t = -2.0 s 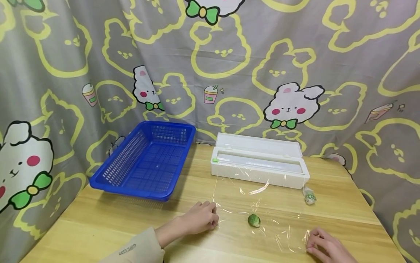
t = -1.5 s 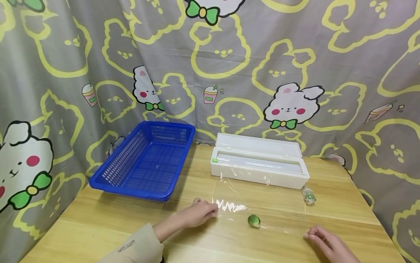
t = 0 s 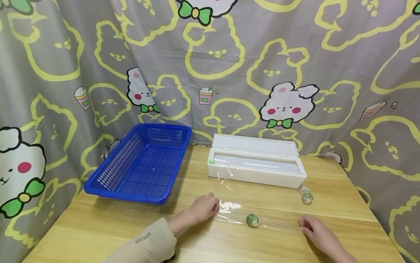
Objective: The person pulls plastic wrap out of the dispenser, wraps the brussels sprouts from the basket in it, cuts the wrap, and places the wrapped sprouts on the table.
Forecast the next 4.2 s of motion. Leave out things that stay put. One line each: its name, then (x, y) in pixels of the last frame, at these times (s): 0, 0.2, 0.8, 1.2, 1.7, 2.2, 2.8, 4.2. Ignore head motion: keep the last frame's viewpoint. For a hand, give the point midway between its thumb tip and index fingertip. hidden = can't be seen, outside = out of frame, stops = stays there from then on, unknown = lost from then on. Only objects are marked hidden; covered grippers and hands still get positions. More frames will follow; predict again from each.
clear plastic wrap sheet: (259, 208) (258, 208) (258, 209) (260, 209) (262, 209) (262, 209) (259, 204) (257, 199)
left hand: (213, 213) (215, 215) (215, 217) (228, 216) (250, 221) (251, 221) (249, 222) (251, 215)
right hand: (303, 231) (302, 232) (302, 232) (302, 232) (302, 232) (305, 227) (262, 221) (255, 213)

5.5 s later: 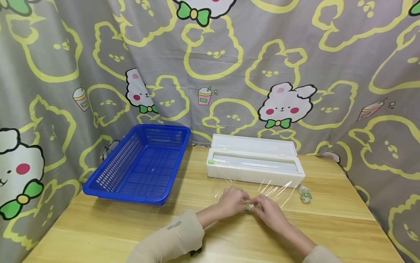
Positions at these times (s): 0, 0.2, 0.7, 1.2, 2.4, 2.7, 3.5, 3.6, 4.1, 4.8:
green brussels sprout: (249, 207) (251, 206) (250, 205) (251, 201) (249, 196) (249, 194) (248, 189) stops
clear plastic wrap sheet: (255, 194) (256, 194) (255, 193) (255, 192) (252, 188) (251, 188) (248, 185) stops
left hand: (250, 206) (252, 205) (251, 209) (249, 204) (248, 199) (247, 196) (247, 191) (247, 190) (235, 175) (218, 161)
right hand: (252, 209) (252, 207) (253, 204) (253, 202) (253, 196) (251, 197) (250, 190) stops

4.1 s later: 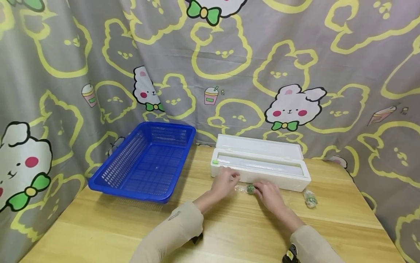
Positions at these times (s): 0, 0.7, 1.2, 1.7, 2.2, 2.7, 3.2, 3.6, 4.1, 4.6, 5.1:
green slide cutter: (215, 162) (215, 162) (215, 162) (215, 162) (215, 162) (215, 162) (216, 163) (216, 163) (231, 165) (276, 171) (292, 172)
left hand: (240, 177) (222, 162) stops
right hand: (254, 190) (255, 191) (255, 192) (245, 178) (226, 173) (212, 171) (207, 171) (210, 172) (224, 174) (269, 180) (286, 182)

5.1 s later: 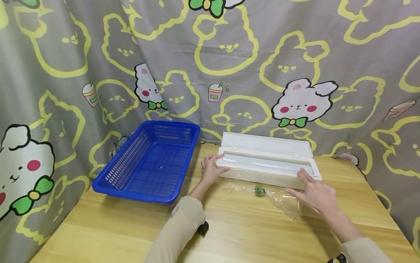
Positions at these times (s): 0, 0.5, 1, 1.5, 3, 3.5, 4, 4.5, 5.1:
clear plastic wrap sheet: (264, 193) (264, 193) (264, 193) (264, 193) (276, 205) (275, 202) stops
green slide cutter: (301, 172) (316, 175) (315, 175) hidden (318, 175) stops
left hand: (228, 162) (228, 162) (227, 162) (228, 160) (229, 181) (230, 185) (228, 187) (231, 190) (230, 192)
right hand: (295, 182) (309, 183) (312, 180) (307, 178) (306, 196) (301, 201) (300, 204) (301, 201) (301, 205)

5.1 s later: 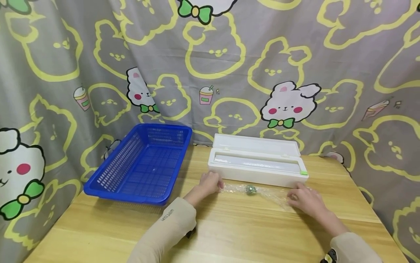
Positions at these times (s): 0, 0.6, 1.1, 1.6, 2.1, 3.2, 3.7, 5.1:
green brussels sprout: (251, 190) (251, 190) (251, 190) (252, 190) (252, 190) (252, 200) (246, 212) (245, 213)
clear plastic wrap sheet: (257, 192) (256, 192) (255, 191) (253, 190) (253, 191) (258, 216) (249, 226) (244, 224)
left hand: (222, 192) (222, 190) (228, 187) (247, 189) (249, 191) (251, 203) (246, 215) (246, 216)
right hand: (289, 202) (292, 200) (285, 194) (259, 189) (256, 191) (254, 205) (249, 218) (244, 233)

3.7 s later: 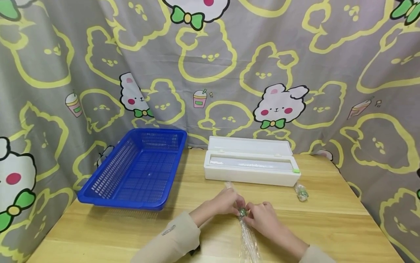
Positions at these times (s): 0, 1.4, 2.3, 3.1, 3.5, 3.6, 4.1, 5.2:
clear plastic wrap sheet: (246, 225) (241, 224) (241, 209) stops
left hand: (243, 214) (242, 215) (241, 216) (240, 215) (241, 215) (241, 215) (239, 198) (242, 213)
right hand: (246, 217) (242, 232) (240, 222) (243, 212) stops

